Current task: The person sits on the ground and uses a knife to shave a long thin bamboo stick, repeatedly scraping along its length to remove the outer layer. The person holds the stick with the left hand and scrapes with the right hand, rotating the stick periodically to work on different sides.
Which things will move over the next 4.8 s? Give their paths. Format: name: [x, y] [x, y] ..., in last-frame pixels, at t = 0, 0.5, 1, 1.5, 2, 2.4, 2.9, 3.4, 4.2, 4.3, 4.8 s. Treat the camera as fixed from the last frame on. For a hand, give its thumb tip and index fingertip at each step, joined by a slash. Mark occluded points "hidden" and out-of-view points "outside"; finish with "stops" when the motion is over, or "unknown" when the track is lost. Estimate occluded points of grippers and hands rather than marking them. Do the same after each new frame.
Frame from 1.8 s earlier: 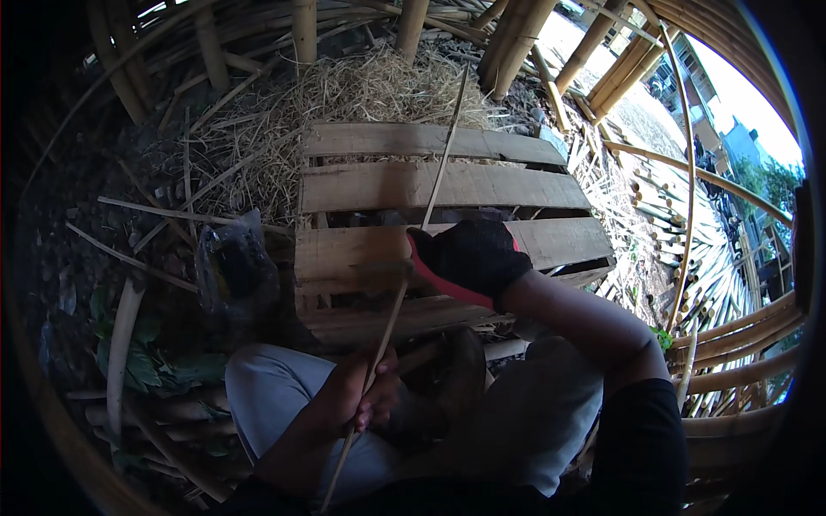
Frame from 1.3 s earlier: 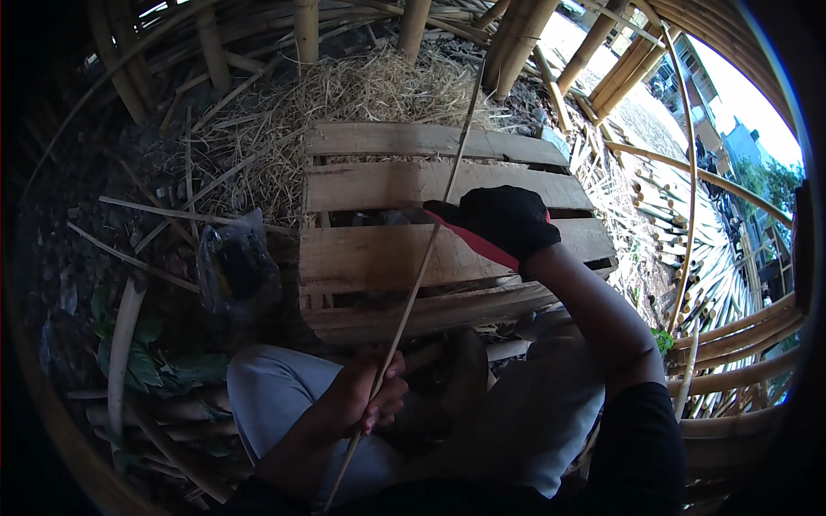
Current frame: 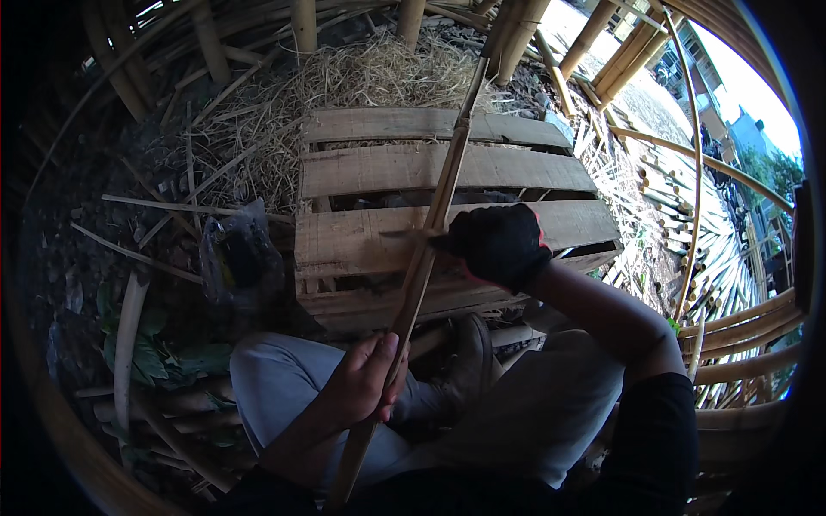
long thin bamboo stick: [422, 271] [435, 271] [432, 262] [430, 270] [423, 261] [414, 263] [431, 288] [421, 296] [422, 277] stops
small knife: [429, 236] [459, 213] [442, 237] [476, 168] [456, 176] [432, 216] [426, 256] [412, 258] [421, 280] [422, 272] [414, 277]
left hand: [391, 336]/[407, 365] [399, 343]/[411, 375] [391, 343]/[406, 373] [392, 342]/[402, 369] [390, 342]/[393, 364] [376, 321]/[409, 337] [396, 352]/[406, 376] [389, 326]/[405, 363] stops
right hand: [449, 236]/[472, 231] [469, 226]/[480, 223] [463, 229]/[476, 222] [484, 186]/[480, 182] [467, 187]/[478, 191] [438, 226]/[469, 231] [429, 274]/[453, 253] [420, 282]/[442, 256] [436, 254]/[444, 255] [438, 248]/[444, 248] [431, 252]/[446, 256]

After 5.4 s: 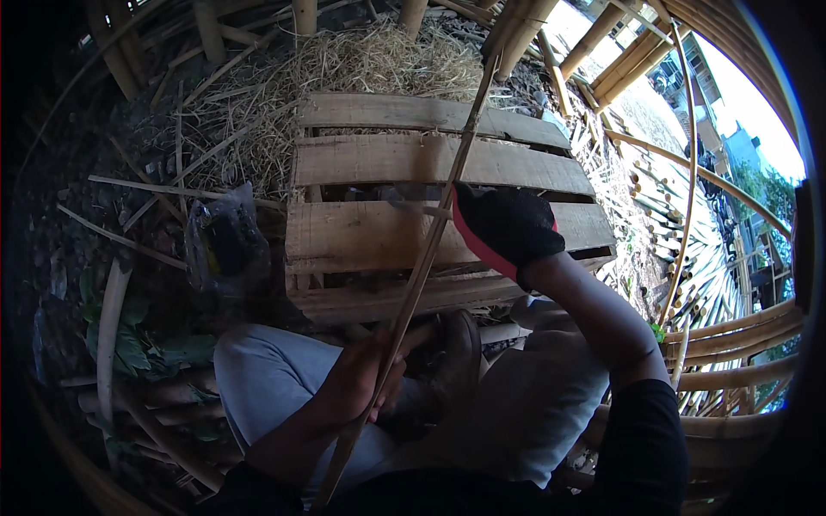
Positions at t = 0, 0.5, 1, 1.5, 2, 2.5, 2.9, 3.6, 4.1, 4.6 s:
long thin bamboo stick: [423, 268] [429, 264] [424, 268] [425, 263] [436, 262] [451, 251] [444, 240] [424, 256] stops
small knife: [439, 213] [439, 218] [426, 230] [424, 266] [428, 258] [443, 259] [408, 328] [425, 275] [417, 283] [419, 265]
left hand: [384, 324]/[400, 366] [386, 324]/[403, 364] [388, 330]/[403, 360] [387, 325]/[410, 347] [388, 332]/[418, 348] [380, 323]/[419, 337] [384, 328]/[423, 348] [388, 335]/[401, 358] stops
right hand: [446, 212]/[464, 230] [462, 199]/[475, 210] [423, 248]/[461, 254] [456, 251]/[440, 230] [454, 235]/[449, 234] [470, 236]/[465, 230] [431, 304]/[426, 297] [447, 271]/[452, 263] [439, 254]/[463, 268] [440, 224]/[463, 243]

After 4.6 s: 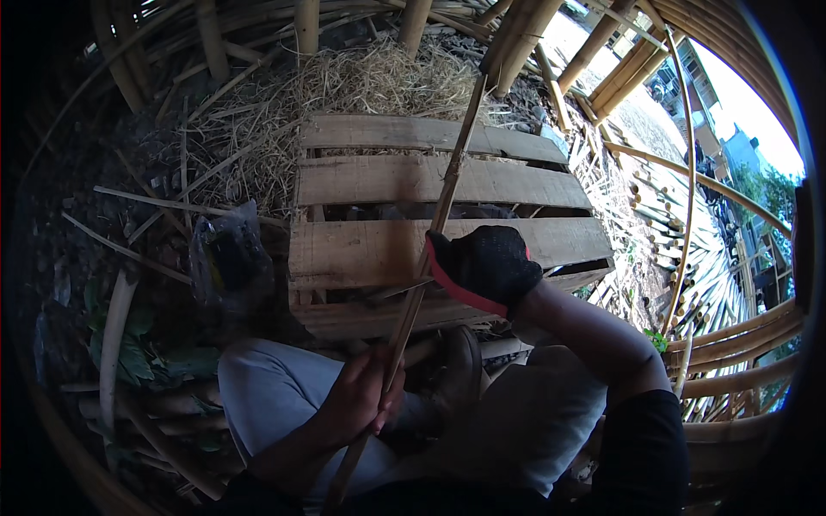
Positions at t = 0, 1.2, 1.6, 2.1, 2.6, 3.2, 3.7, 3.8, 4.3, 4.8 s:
small knife: [416, 284] [406, 261] [433, 264] [403, 293] [427, 222] [427, 279] [457, 198] [485, 180] [502, 163] [389, 348]
right hand: [435, 244]/[458, 262] [419, 256]/[447, 267] [446, 286]/[447, 272] [426, 289]/[428, 284] [441, 242]/[444, 238] [442, 253]/[452, 244] [473, 204]/[481, 202] [486, 187]/[490, 188] [500, 181]/[517, 188] [411, 356]/[424, 341]

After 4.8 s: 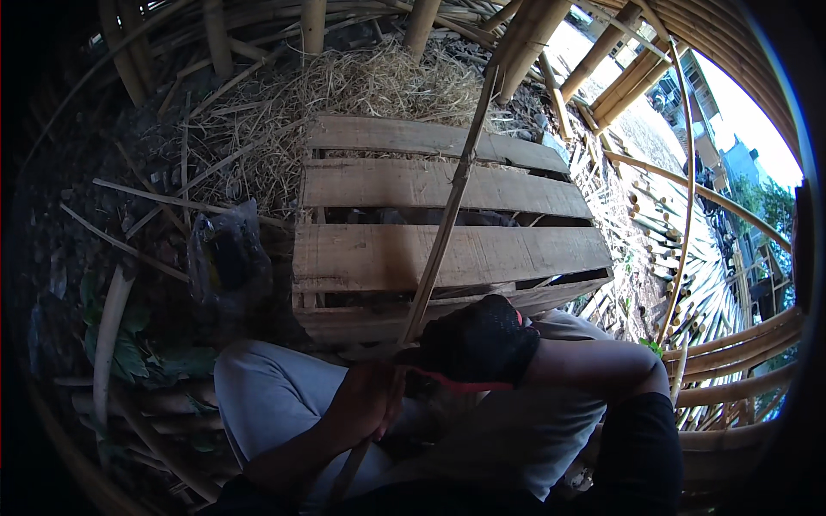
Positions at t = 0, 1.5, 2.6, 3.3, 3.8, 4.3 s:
long thin bamboo stick: [430, 276] [426, 282] [428, 283] [424, 286] [450, 282] [458, 292]
small knife: [394, 352] [425, 264] [431, 261] [413, 299] [457, 226] [467, 230]
left hand: [395, 362]/[407, 385] [394, 364]/[406, 379] [392, 352]/[399, 375] [393, 340]/[401, 364] [409, 364]/[412, 383] [412, 370]/[422, 391]
right hand: [415, 361]/[429, 346] [448, 246]/[466, 250] [448, 282]/[457, 268] [433, 300]/[426, 296] [463, 246]/[478, 244] [475, 246]/[482, 243]

